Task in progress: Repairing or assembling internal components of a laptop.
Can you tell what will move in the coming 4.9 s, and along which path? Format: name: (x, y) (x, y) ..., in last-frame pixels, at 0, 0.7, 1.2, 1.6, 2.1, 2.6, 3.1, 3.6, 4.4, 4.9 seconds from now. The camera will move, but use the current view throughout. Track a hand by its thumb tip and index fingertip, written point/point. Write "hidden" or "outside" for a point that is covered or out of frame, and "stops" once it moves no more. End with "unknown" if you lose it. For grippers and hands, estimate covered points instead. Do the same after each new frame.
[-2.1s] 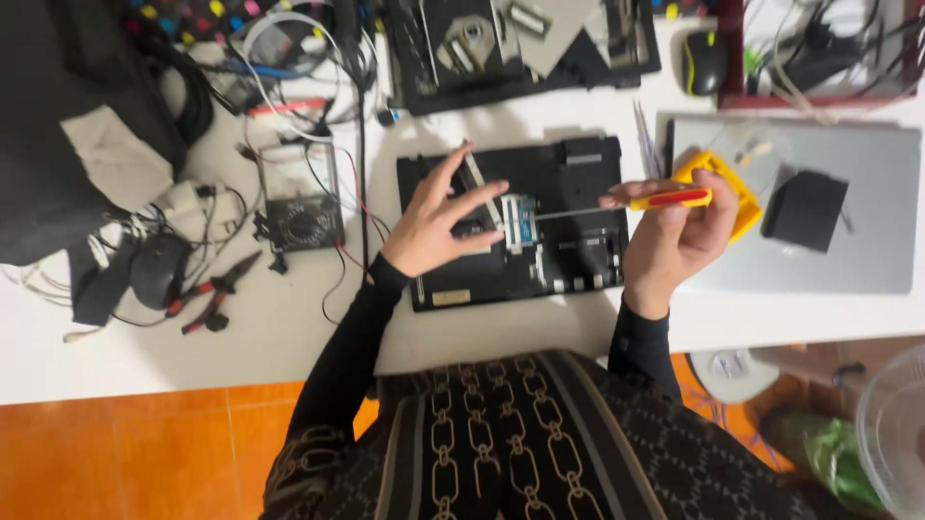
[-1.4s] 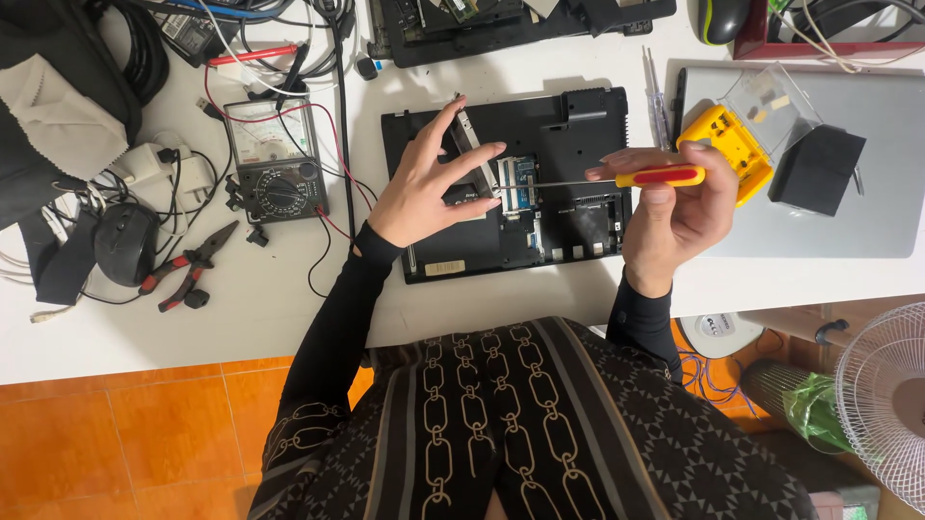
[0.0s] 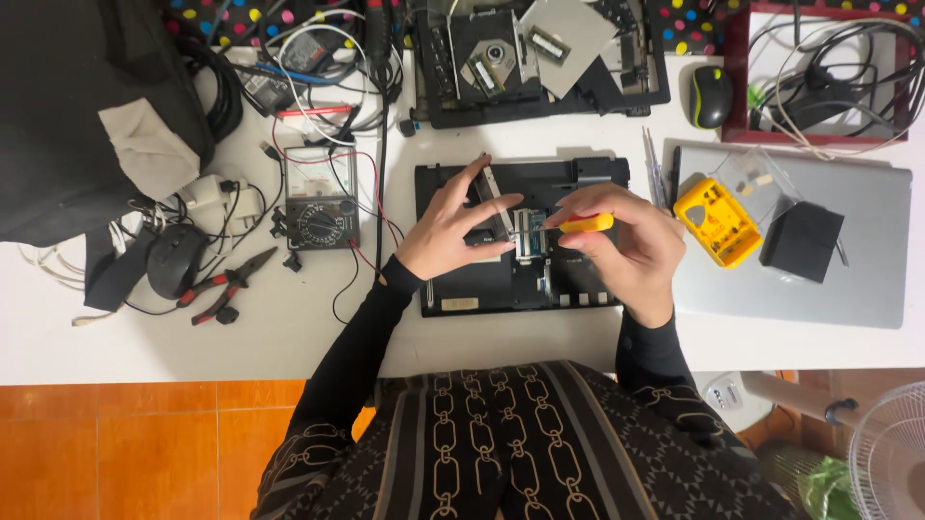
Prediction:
yellow and red screwdriver: (567, 227) (644, 264) (854, 352) (872, 359) outside (857, 310) (817, 287) (833, 289) (790, 275) (757, 260)
hard drive in silver metal caddy: (500, 202) (497, 207) (498, 203) (496, 203) (503, 194) (502, 194) (505, 192) (506, 200) (506, 223) (508, 227)
left hand: (509, 247)/(519, 199) (507, 253)/(517, 206) (508, 248)/(517, 198) (505, 248)/(517, 198) (511, 237)/(525, 190) (511, 234)/(525, 185) (514, 232)/(528, 184) (517, 238)/(516, 161) (495, 261)/(499, 199) (512, 229)/(507, 187)
right hand: (562, 241)/(584, 209) (682, 289)/(700, 253) (901, 365)/(920, 347) (924, 385)/outside outside (883, 333)/(876, 322) (826, 291)/(828, 289) (850, 301)/(842, 297) (820, 300)/(814, 285) (801, 288)/(782, 271)

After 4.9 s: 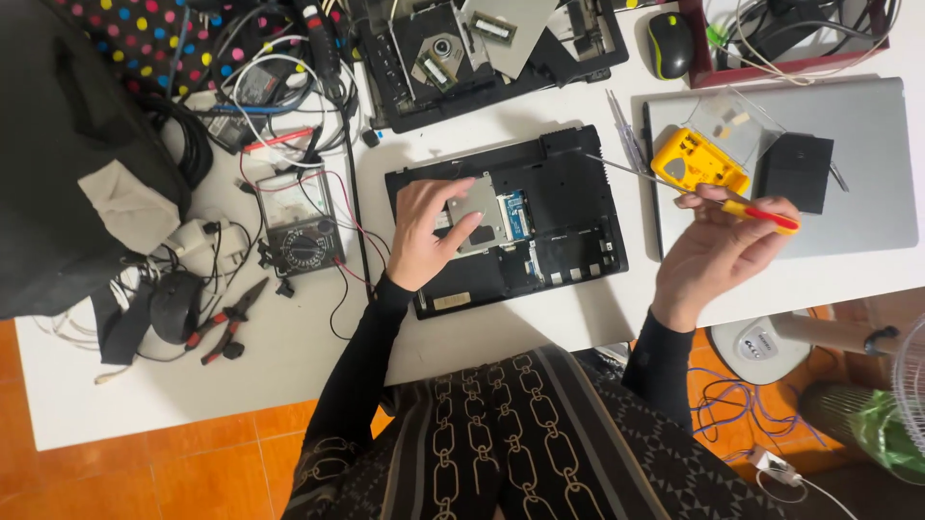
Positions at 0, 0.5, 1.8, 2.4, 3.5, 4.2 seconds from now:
yellow and red screwdriver: (727, 207) (615, 216) (571, 178) (577, 180) (586, 170) (623, 153)
left hand: (480, 218)/(467, 178) (478, 218)/(468, 191) (445, 203)/(447, 186) (456, 208)/(451, 185) (455, 206)/(447, 185) (482, 281)/(449, 183)
right hand: (773, 228)/(754, 213) (657, 226)/(645, 212) (606, 179)/(589, 166) (610, 175)/(592, 165) (618, 165)/(598, 155) (660, 151)/(639, 138)

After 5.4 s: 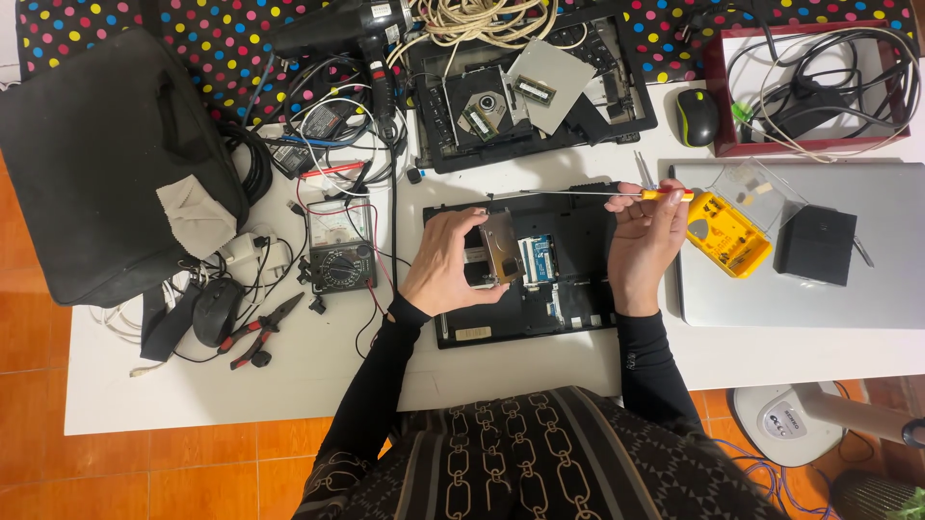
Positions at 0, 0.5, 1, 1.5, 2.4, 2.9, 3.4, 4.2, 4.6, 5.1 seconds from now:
hard drive in silver metal caddy: (497, 248) (507, 273) (502, 273) (504, 272) stops
left hand: (501, 283)/(480, 215) (514, 315)/(501, 229) (514, 316)/(500, 226) (511, 309)/(501, 232) (512, 310)/(498, 226) (514, 305)/(495, 221) (515, 299)/(502, 220) (519, 299)/(500, 223) (518, 300)/(499, 222) (519, 304)/(505, 227)
right hand: (679, 197)/(661, 183) (682, 196)/(664, 182) (684, 195)/(665, 181) (685, 194)/(666, 182) (686, 193)/(668, 180) (697, 193)/(679, 177) (690, 195)/(669, 183) (679, 201)/(659, 192) stops

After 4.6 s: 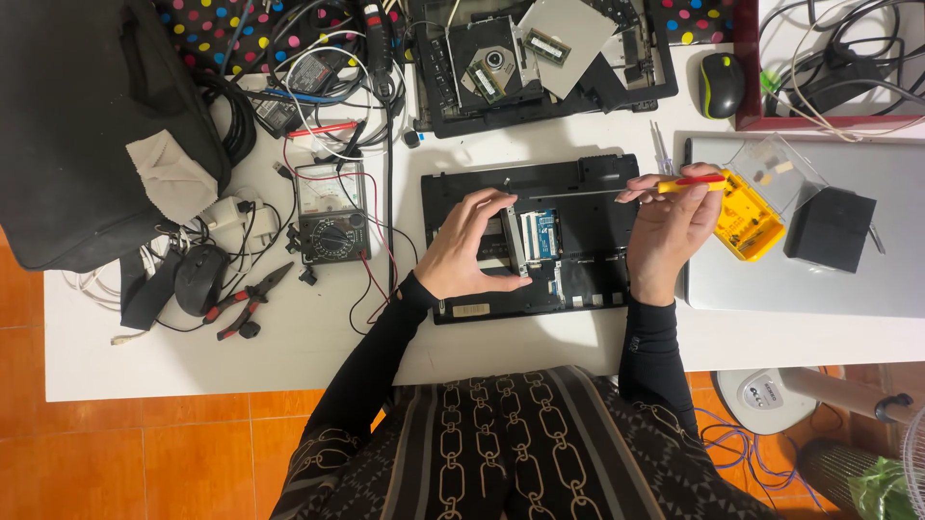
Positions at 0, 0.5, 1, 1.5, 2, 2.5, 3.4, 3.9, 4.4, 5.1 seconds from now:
yellow and red screwdriver: (662, 188) (665, 187) (668, 187) (669, 186) (671, 186) (675, 186) (682, 181) (676, 177) (673, 179) (670, 183)
left hand: (523, 281)/(510, 197) (524, 285)/(516, 204) (524, 290)/(517, 210) (522, 293)/(517, 212) (523, 293)/(513, 214) (523, 293)/(517, 225) (524, 290)/(509, 203) stops
right hand: (704, 186)/(681, 176) (707, 186)/(684, 176) (709, 187)/(685, 175) (712, 187)/(688, 175) (717, 187)/(692, 173) (718, 186)/(695, 174) (724, 183)/(705, 164) (722, 179)/(702, 161) (716, 180)/(694, 166) (715, 184)/(693, 170)

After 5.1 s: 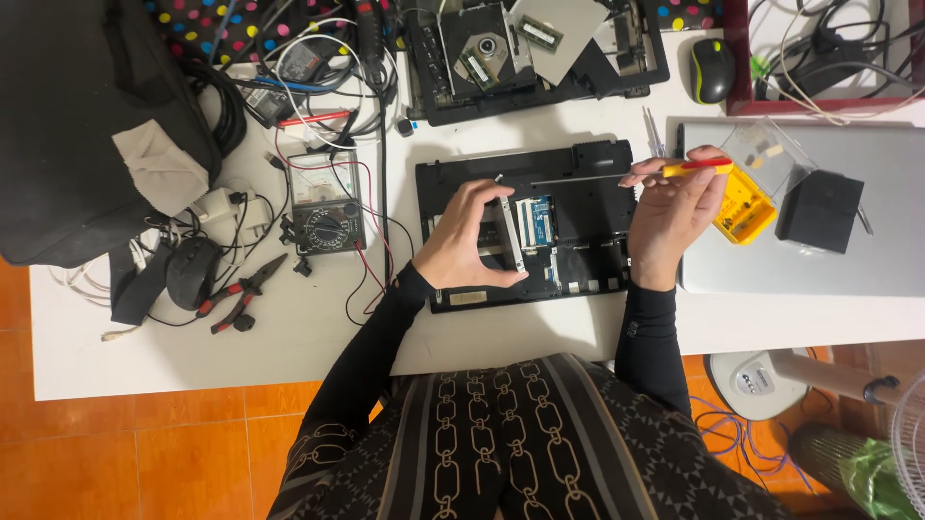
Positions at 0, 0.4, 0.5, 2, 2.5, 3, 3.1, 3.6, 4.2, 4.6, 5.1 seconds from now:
right hand: (712, 172)/(689, 158) (709, 172)/(686, 157) (709, 170)/(686, 156) (711, 172)/(688, 158) (712, 172)/(690, 158) (718, 171)/(693, 158) (716, 172)/(692, 158) (723, 171)/(696, 158) (721, 179)/(698, 165) (721, 189)/(697, 177) (714, 190)/(691, 178)

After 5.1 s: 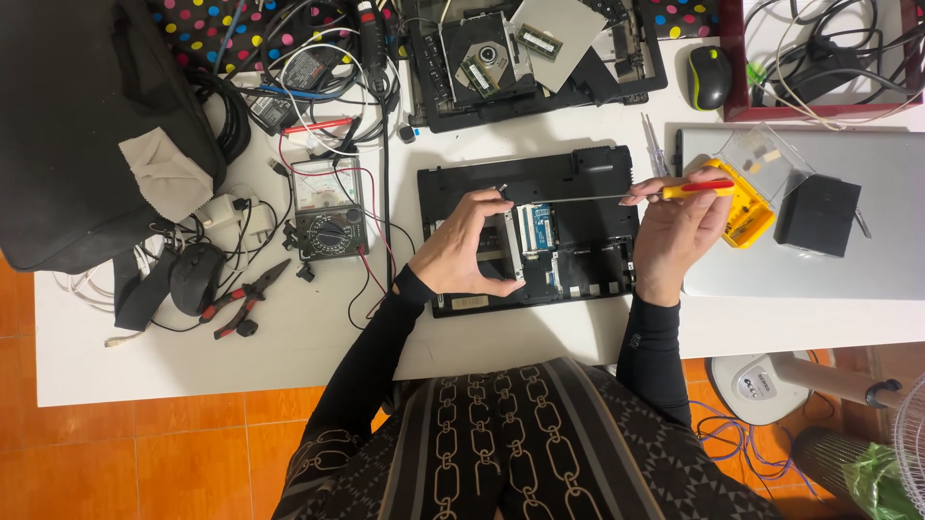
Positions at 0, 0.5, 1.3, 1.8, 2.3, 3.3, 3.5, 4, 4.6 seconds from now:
yellow and red screwdriver: (666, 194) (672, 191) (682, 158) (681, 116) (714, 112) (718, 147) (676, 149) (639, 157) (619, 163)
left hand: (518, 286)/(505, 202) (520, 284)/(507, 202) (521, 282)/(510, 196) (526, 279)/(511, 196) (534, 283)/(515, 196) (538, 273)/(505, 188) stops
right hand: (713, 196)/(690, 184) (715, 191)/(698, 175) (741, 154)/(714, 145) (742, 108)/(714, 98) (799, 92)/(763, 86) (796, 143)/(758, 128) (739, 145)/(716, 128) (685, 148)/(680, 132) (651, 159)/(649, 142)

